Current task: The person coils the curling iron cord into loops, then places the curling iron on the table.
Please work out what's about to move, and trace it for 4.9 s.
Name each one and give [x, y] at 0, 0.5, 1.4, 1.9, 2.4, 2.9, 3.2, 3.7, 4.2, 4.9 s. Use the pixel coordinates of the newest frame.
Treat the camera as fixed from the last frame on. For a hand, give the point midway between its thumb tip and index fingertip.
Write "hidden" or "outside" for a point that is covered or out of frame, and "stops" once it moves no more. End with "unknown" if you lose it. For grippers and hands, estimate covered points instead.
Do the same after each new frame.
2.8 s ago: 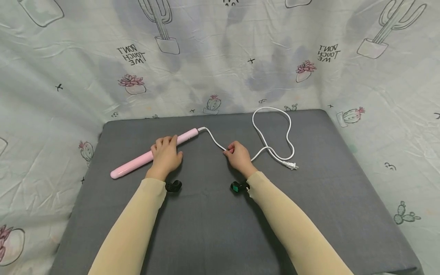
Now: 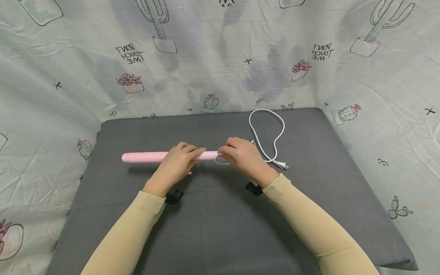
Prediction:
pink curling iron: [179, 157] [186, 161] [178, 153] [176, 150] [165, 154] [175, 160] [178, 163] [177, 162] [175, 160] [163, 150]
white curling iron cord: [258, 142] [256, 141] [246, 144] [245, 144] [243, 143] [246, 136] [243, 137] [243, 140] [241, 142] [235, 147]
left hand: [199, 157] [201, 163] [192, 145] [187, 141] [181, 144] [196, 161] [197, 167] [195, 165] [187, 155] [172, 139]
right hand: [217, 155] [218, 155] [205, 153] [207, 159] [214, 164] [211, 151] [213, 150] [211, 155] [209, 155] [215, 166]

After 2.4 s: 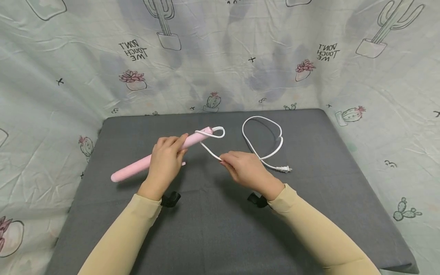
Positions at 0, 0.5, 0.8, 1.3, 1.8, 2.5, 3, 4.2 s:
pink curling iron: [168, 152] [178, 159] [181, 162] [181, 161] [179, 158] [166, 148] [172, 160] [183, 170]
white curling iron cord: [247, 142] [251, 135] [247, 137] [247, 140] [245, 141] [239, 147] [232, 139] [230, 154]
left hand: [185, 143] [199, 160] [200, 166] [199, 164] [191, 153] [176, 138] [189, 153] [201, 173]
right hand: [218, 163] [215, 150] [217, 149] [214, 154] [212, 154] [219, 165] [221, 157] [220, 144]

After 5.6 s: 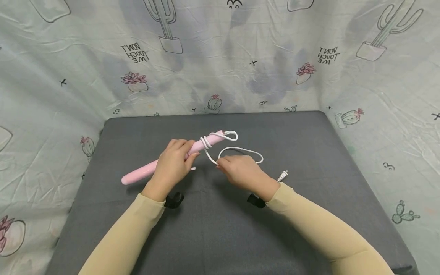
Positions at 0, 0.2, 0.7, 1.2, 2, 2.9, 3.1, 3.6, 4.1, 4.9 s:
pink curling iron: [179, 155] [177, 158] [181, 166] [183, 173] [184, 169] [177, 161] [173, 157] [164, 153] [174, 163] [191, 179]
white curling iron cord: [225, 150] [220, 164] [244, 196] [237, 190] [244, 195] [242, 193] [243, 192] [231, 166] [234, 154] [220, 160]
left hand: [193, 149] [193, 152] [200, 165] [202, 175] [199, 171] [191, 152] [185, 146] [174, 141] [191, 158] [210, 183]
right hand: [218, 168] [222, 167] [217, 161] [219, 160] [213, 162] [211, 164] [216, 166] [228, 173] [223, 159] [219, 145]

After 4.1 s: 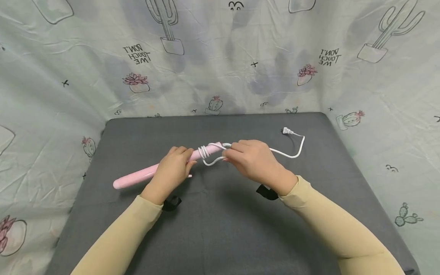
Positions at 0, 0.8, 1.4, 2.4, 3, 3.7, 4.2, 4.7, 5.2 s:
pink curling iron: [175, 163] [191, 178] [191, 166] [186, 159] [190, 162] [194, 164] [199, 160] [194, 159] [196, 167]
white curling iron cord: [234, 154] [220, 160] [232, 157] [222, 158] [225, 158] [230, 154] [232, 153] [227, 154] [227, 155]
left hand: [191, 158] [209, 182] [206, 164] [195, 153] [199, 159] [204, 165] [206, 161] [202, 155] [207, 164]
right hand: [223, 159] [219, 145] [219, 157] [219, 168] [226, 168] [233, 161] [234, 162] [230, 166] [228, 161]

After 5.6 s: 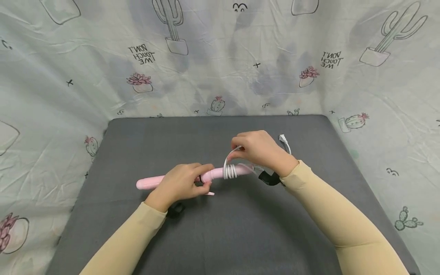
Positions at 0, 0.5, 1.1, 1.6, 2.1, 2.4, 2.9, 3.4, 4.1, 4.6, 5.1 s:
pink curling iron: [198, 176] [192, 177] [194, 177] [197, 172] [194, 166] [197, 169] [189, 157] [167, 144] [192, 179] [200, 188] [188, 165]
white curling iron cord: [231, 170] [226, 173] [224, 174] [224, 164] [221, 154] [223, 158] [213, 143] [198, 139] [223, 172] [229, 189] hidden
left hand: [207, 178] [200, 179] [199, 179] [204, 173] [200, 165] [203, 168] [195, 154] [168, 137] [195, 182] [203, 191] [190, 164]
right hand: [230, 160] [228, 162] [226, 165] [225, 171] [222, 165] [232, 162] [222, 167] [239, 172] [229, 138] [229, 140] unknown

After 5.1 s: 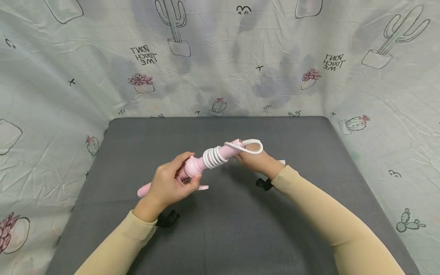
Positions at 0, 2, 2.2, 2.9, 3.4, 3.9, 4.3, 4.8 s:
pink curling iron: [190, 168] [198, 170] [195, 163] [179, 153] [193, 178] [203, 190] [204, 189] [198, 175]
white curling iron cord: hidden [224, 162] [218, 149] [199, 138] [221, 174] [232, 192] [233, 191] [225, 165]
left hand: [192, 167] [204, 170] [200, 161] [181, 150] [199, 180] [208, 194] [209, 192] [204, 174]

